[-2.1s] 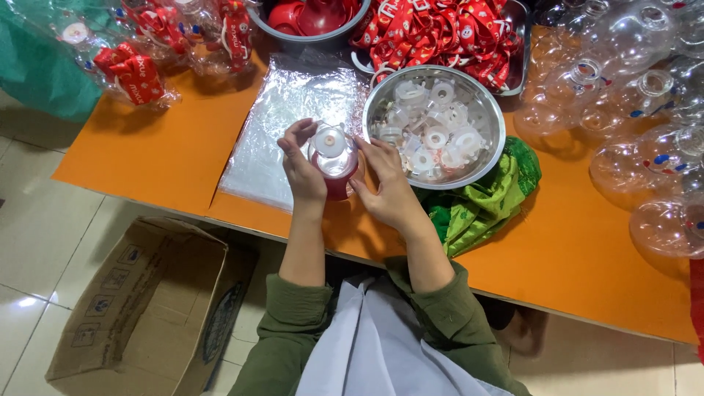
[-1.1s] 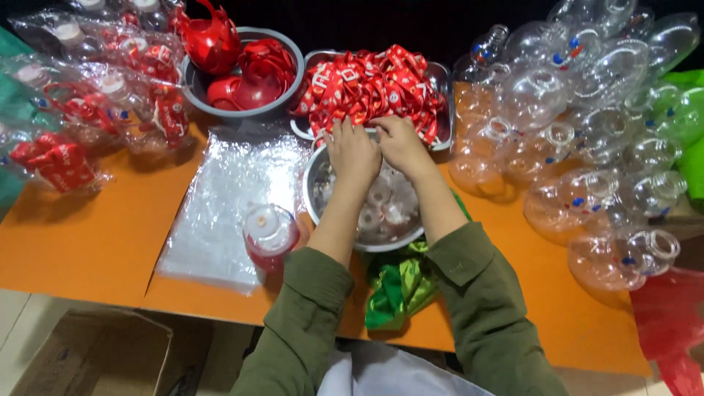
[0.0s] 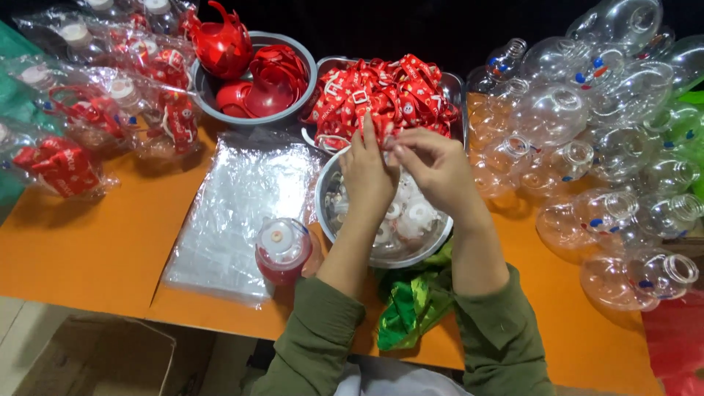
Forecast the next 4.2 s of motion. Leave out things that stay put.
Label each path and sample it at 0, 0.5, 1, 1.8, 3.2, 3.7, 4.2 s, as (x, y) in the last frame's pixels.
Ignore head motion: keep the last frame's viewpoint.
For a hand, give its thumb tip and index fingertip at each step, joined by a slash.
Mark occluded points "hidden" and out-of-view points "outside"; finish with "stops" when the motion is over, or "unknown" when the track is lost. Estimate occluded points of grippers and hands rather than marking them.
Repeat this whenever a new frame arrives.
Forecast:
red printed lanyard with white ring: (380, 141) (321, 175) (343, 181) (396, 232) (404, 317) (376, 308) (375, 311)
left hand: (393, 159)/(364, 115) (335, 163)/(347, 158) (360, 192)/(370, 178) (349, 192)/(368, 172) (406, 303)/(407, 294) (388, 286)/(389, 260) (409, 288)/(405, 272)
right hand: (390, 150)/(383, 148) (394, 176)/(385, 162) (354, 169)/(347, 150) (503, 291)/(482, 274) (498, 316)/(502, 295) (417, 286)/(418, 266) (357, 266)/(341, 263)

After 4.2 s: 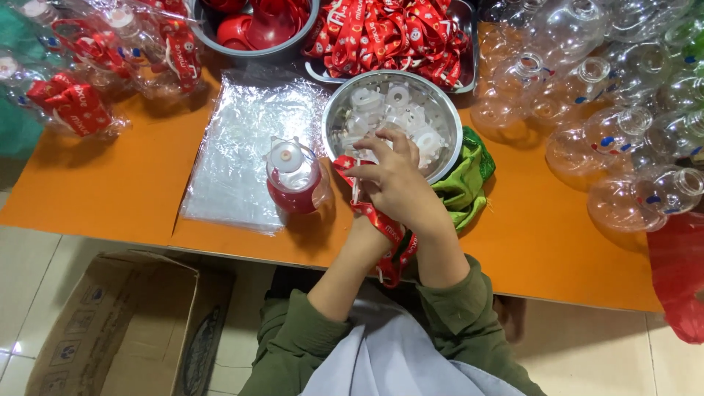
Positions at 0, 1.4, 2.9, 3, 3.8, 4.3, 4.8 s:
red printed lanyard with white ring: (380, 223) (387, 237) (364, 222) (365, 224) (383, 225) (397, 212) (399, 200)
left hand: (412, 205)/(408, 191) (380, 196)/(394, 202) (310, 165)/(356, 148) (312, 164)/(356, 146) (373, 178)/(396, 194) (411, 227)/(411, 230) (399, 220)/(407, 210)
right hand: (361, 179)/(346, 175) (406, 196)/(404, 164) (369, 208)/(372, 201) (366, 215)/(365, 209) (393, 193)/(404, 158) (419, 151)/(400, 151) (430, 117)/(409, 115)

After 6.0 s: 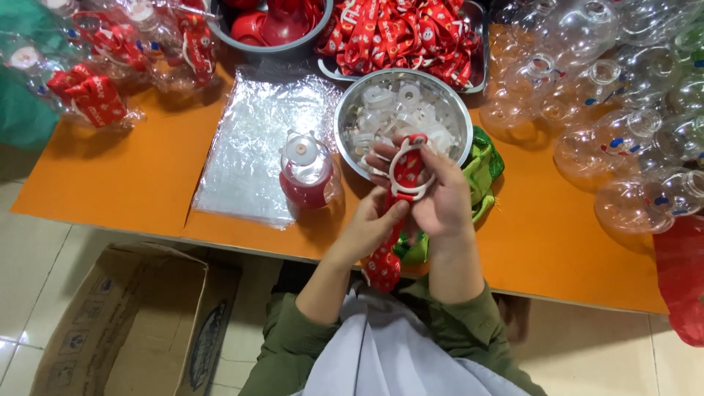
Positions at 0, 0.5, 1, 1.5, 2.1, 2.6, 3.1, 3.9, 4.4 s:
red printed lanyard with white ring: (397, 209) (382, 230) (386, 225) (378, 233) (382, 240) (398, 208) (400, 201) (400, 194) (388, 216)
left hand: (413, 212)/(414, 190) (387, 182)/(398, 184) (372, 200)/(389, 182) (363, 191)/(384, 181) (377, 198)/(387, 166) (398, 209)/(413, 208) (403, 216)/(413, 221) (406, 212)/(413, 216) (377, 190)/(385, 199)
right hand: (425, 147)/(394, 137) (387, 216)/(380, 201) (398, 210)/(388, 210) (396, 205)/(397, 171) (384, 216)/(385, 195) (420, 156)/(423, 145) (413, 150)/(413, 137) (406, 138)/(407, 123) (387, 182)/(388, 164)

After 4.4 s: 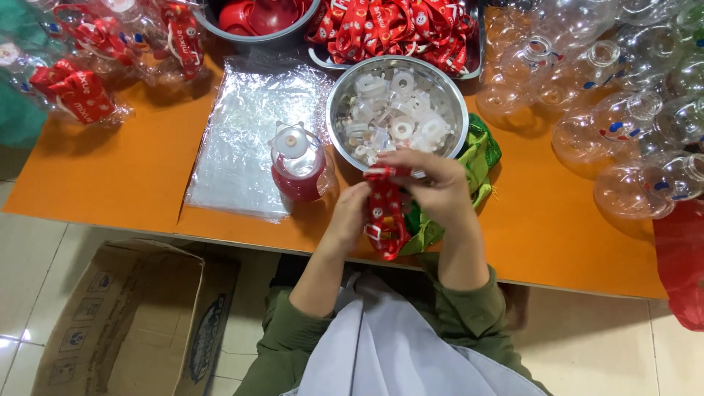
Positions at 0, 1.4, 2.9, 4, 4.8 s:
red printed lanyard with white ring: (386, 211) (395, 172) (378, 193) (376, 188) (395, 192)
left hand: (375, 184)/(383, 193) (398, 201)/(397, 200) (379, 181)/(385, 180) (372, 189)/(355, 157) (378, 193)/(388, 168)
right hand: (384, 177)/(384, 159) (400, 125)/(402, 113) (374, 237)/(376, 200) (384, 194)/(378, 175) (396, 194)/(403, 172)

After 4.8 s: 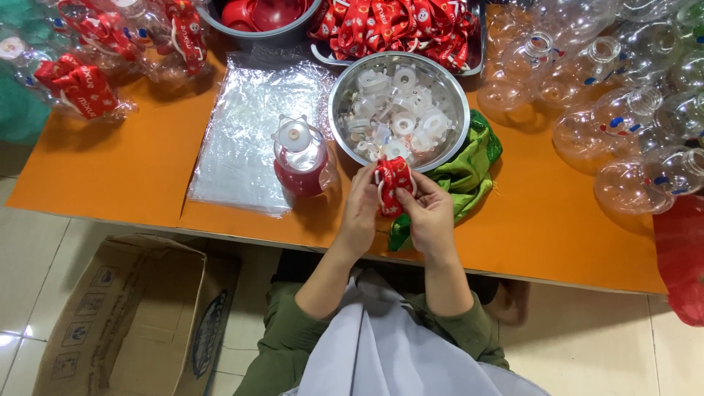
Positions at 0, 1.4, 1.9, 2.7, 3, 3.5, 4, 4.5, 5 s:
red printed lanyard with white ring: (394, 185) (385, 198) (380, 202) (395, 205) (391, 205) (377, 227) (389, 204) (371, 191) (362, 192)
left hand: (377, 186)/(387, 161) (376, 192)/(375, 187) (369, 188)/(369, 187) (349, 186)/(350, 165) (353, 189)/(356, 175) (373, 172)/(381, 166) (375, 182)/(385, 179) (367, 195)/(359, 179) (362, 197)/(348, 184)
right hand: (395, 187)/(402, 165) (386, 202)/(391, 185) (380, 205)/(393, 205) (401, 206)/(417, 205) (395, 208)/(411, 206) (385, 236)/(396, 227) (395, 204)/(408, 206) (377, 194)/(383, 187) (367, 212)/(365, 196)

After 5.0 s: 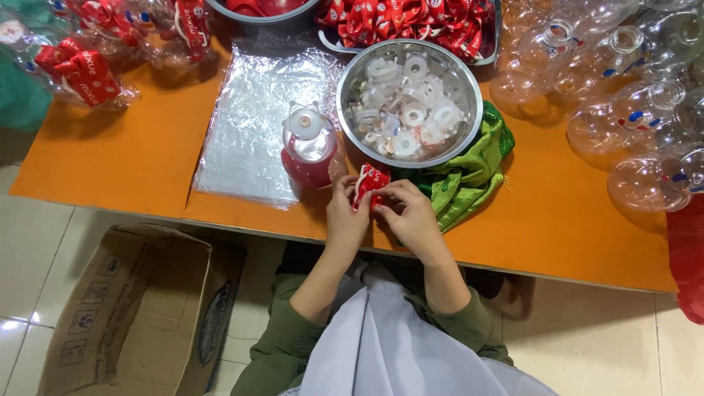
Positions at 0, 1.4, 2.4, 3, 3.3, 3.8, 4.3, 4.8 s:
clear bottle with red base and white cap: (310, 147) (308, 150) (333, 159) stops
red printed lanyard with white ring: (371, 186) (373, 200) (372, 194) (379, 194) stops
clear plastic bag: hidden hidden (268, 117) (268, 117) (268, 113) (252, 114) (135, 166) (345, 223)
left hand: (371, 192)/(357, 177) (327, 178)/(277, 160) (290, 173)/(289, 158) (267, 157)/(264, 158) (256, 152)/(254, 157) (209, 155)/(206, 153) (189, 208)/(203, 205) (269, 207)/(338, 203)
right hand: (376, 207)/(375, 191) (364, 190)/(361, 175) (358, 182)/(361, 161) (286, 187)/(265, 146) (286, 187)/(271, 152) (249, 184)/(232, 152) (324, 204)/(319, 181) (440, 177)/(457, 162)

